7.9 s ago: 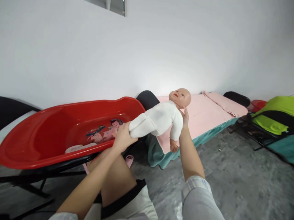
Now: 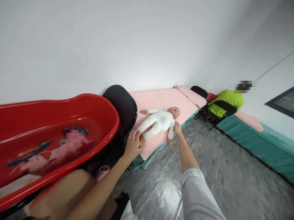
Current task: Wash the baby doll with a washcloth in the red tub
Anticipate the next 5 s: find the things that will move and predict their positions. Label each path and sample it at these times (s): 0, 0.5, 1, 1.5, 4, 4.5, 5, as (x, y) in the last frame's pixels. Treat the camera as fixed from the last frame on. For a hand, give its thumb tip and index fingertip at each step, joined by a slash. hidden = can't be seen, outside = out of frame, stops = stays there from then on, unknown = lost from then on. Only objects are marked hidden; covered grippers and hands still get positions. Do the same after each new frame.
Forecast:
baby doll with white body: (160, 122) (160, 120) (160, 120) (158, 130) (48, 143) (50, 145) (48, 147)
left hand: (143, 142)/(141, 132) (140, 140)/(136, 129) (138, 143)/(135, 132) (140, 152)/(131, 137) (3, 174)/outside (3, 177)/outside (15, 173)/(4, 158)

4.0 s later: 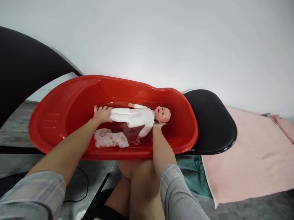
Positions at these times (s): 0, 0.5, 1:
right hand: (168, 122)/(161, 113) (168, 125)/(159, 114) (172, 123)/(167, 124)

